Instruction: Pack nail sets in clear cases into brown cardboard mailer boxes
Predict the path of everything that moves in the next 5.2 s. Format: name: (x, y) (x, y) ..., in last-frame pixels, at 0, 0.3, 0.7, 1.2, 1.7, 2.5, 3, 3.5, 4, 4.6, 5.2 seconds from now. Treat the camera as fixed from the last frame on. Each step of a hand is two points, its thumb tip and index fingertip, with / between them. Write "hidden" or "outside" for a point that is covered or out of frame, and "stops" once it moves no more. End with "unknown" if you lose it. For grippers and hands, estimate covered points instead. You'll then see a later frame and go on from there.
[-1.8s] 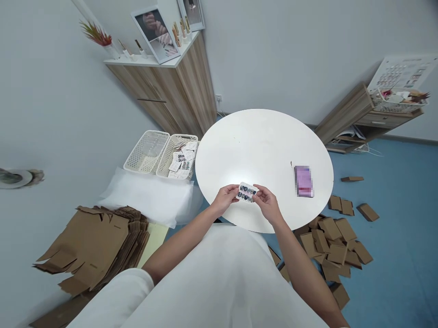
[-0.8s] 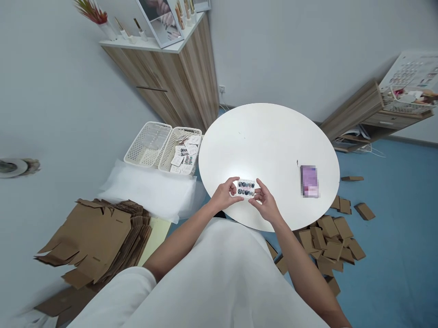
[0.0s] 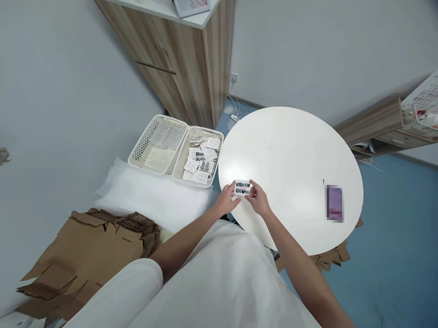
white card of dark press-on nails: (242, 188) (235, 185) (233, 183) (232, 182) (232, 172) stops
left hand: (240, 200)/(237, 182) (234, 193)/(230, 179) (232, 192)/(227, 178) (230, 193)/(226, 179) (230, 184)/(226, 170) (229, 184)/(226, 170) (229, 192)/(228, 180) (231, 224)/(228, 215) (198, 218)/(196, 207) (155, 154)/(149, 141) (155, 152)/(151, 146)
right hand: (247, 197)/(250, 182) (239, 191)/(242, 177) (237, 190)/(240, 177) (234, 192)/(241, 180) (234, 183)/(240, 171) (234, 185)/(242, 173) (245, 203)/(246, 193) (255, 227)/(251, 219) (224, 209)/(222, 202) (162, 155)/(164, 146) (153, 155)/(157, 148)

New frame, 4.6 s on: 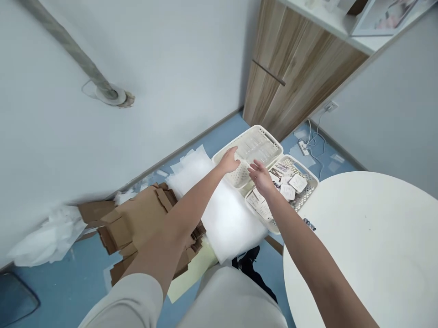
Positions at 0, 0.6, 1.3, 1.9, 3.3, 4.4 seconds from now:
clear hinged plastic case: hidden (238, 160) (292, 232) outside outside outside
left hand: (238, 163)/(239, 148) (237, 158)/(236, 151) (287, 236)/(271, 223) outside outside outside
right hand: (250, 172)/(253, 161) (238, 165)/(241, 157) (311, 252)/(310, 235) outside outside outside

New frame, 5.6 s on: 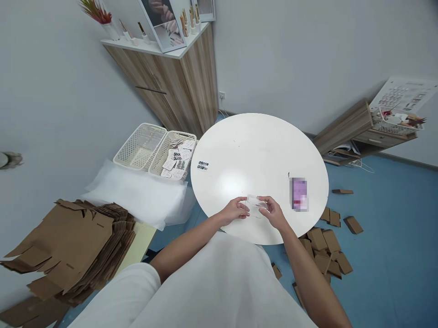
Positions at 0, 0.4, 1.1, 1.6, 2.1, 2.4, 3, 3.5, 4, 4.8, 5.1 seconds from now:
white card of dark press-on nails: (203, 166) (203, 166) (203, 166) (203, 166) (203, 166) (203, 166) (203, 166) (202, 166) (204, 167) (223, 187) (244, 208)
clear hinged plastic case: (254, 206) (255, 207) (248, 206) (248, 205) (248, 201) (249, 200) stops
left hand: (250, 215)/(248, 200) (250, 219)/(249, 203) (244, 216)/(241, 204) (239, 218)/(239, 205) (242, 216)/(244, 207) (242, 215)/(244, 207) (203, 183)/(205, 177) (198, 169)/(201, 159) (198, 168)/(202, 162) (216, 192)/(221, 179) (237, 213)/(241, 200)
right hand: (260, 209)/(260, 200) (265, 194)/(259, 196) (255, 214)/(256, 207) (252, 215)/(258, 210) (254, 213)/(256, 207) (254, 215)/(254, 207) (230, 199)/(232, 191) (206, 173)/(210, 164) (208, 174)/(210, 163) (226, 195)/(231, 179) (247, 216)/(250, 201)

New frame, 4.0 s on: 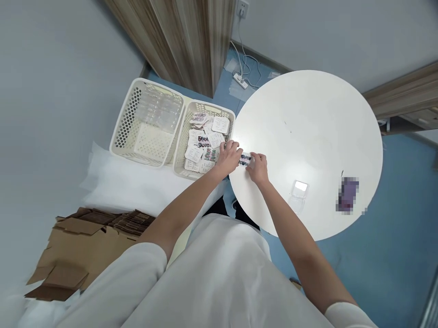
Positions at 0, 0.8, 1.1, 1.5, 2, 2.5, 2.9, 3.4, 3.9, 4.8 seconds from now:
white card of dark press-on nails: (244, 159) (276, 194) (293, 212) (295, 204) (293, 204) (297, 207) (308, 215) (319, 221) (320, 218) (309, 211)
clear hinged plastic case: (298, 197) (298, 197) (298, 197) (298, 197) (298, 197) (298, 203) (307, 211) (317, 217) (317, 216) (308, 209)
left hand: (238, 162)/(242, 153) (267, 199)/(273, 183) (284, 217)/(288, 202) (287, 210)/(291, 197) (287, 213)/(291, 196) (293, 211)/(289, 200) (307, 218)/(297, 205) (316, 224)/(307, 210) (315, 219)/(309, 210) (303, 217)/(297, 205)
right hand: (249, 168)/(251, 154) (278, 202)/(288, 186) (295, 220)/(300, 205) (297, 212)/(301, 198) (295, 212)/(300, 197) (304, 216)/(304, 202) (322, 218)/(314, 207) (336, 214)/(328, 203) (329, 223)/(326, 206) (319, 219)/(314, 207)

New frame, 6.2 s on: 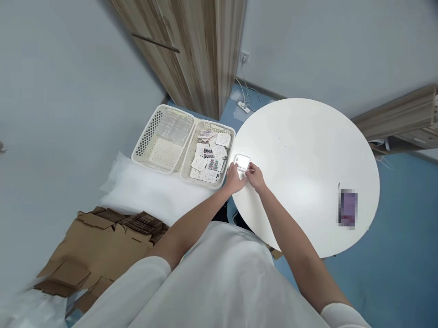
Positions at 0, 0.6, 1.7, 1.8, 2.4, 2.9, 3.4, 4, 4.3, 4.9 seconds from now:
white foam wrapping sheet: (161, 193) (161, 193) (161, 193) (161, 193) (165, 192) (158, 197) (164, 197) (277, 199) (291, 199) (292, 193)
left hand: (245, 180)/(238, 165) (245, 190)/(238, 171) (207, 232)/(201, 222) (204, 229)/(198, 219) (193, 218)/(188, 207) (189, 217)/(184, 209) unknown
right hand: (248, 174)/(244, 169) (252, 183)/(257, 171) (217, 224)/(215, 216) (212, 223)/(210, 214) (200, 200)/(206, 187) (195, 206)/(187, 192) (223, 208)/(219, 190) (306, 235)/(310, 219) (309, 238)/(306, 226) (305, 228)/(302, 219)

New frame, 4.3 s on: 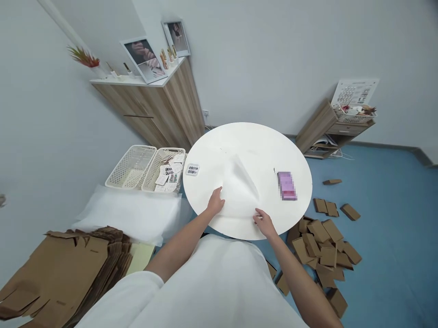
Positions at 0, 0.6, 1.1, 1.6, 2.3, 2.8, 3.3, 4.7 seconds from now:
white card of dark press-on nails: (193, 169) (193, 169) (193, 169) (193, 169) (194, 171) (226, 188) (240, 201) (235, 208)
clear hinged plastic case: (193, 169) (193, 169) (193, 169) (193, 169) (194, 171) (227, 188) (240, 200) (235, 208)
left hand: (223, 200)/(222, 187) (228, 207)/(231, 197) (230, 214)/(233, 205) (197, 181)/(193, 174) unknown
right hand: (255, 216)/(255, 209) (253, 210)/(249, 203) (252, 211)/(248, 206) (217, 187)/(220, 181) (195, 179)/(200, 171) (227, 203)/(230, 192) (244, 217)/(244, 204) (244, 222)/(243, 225)

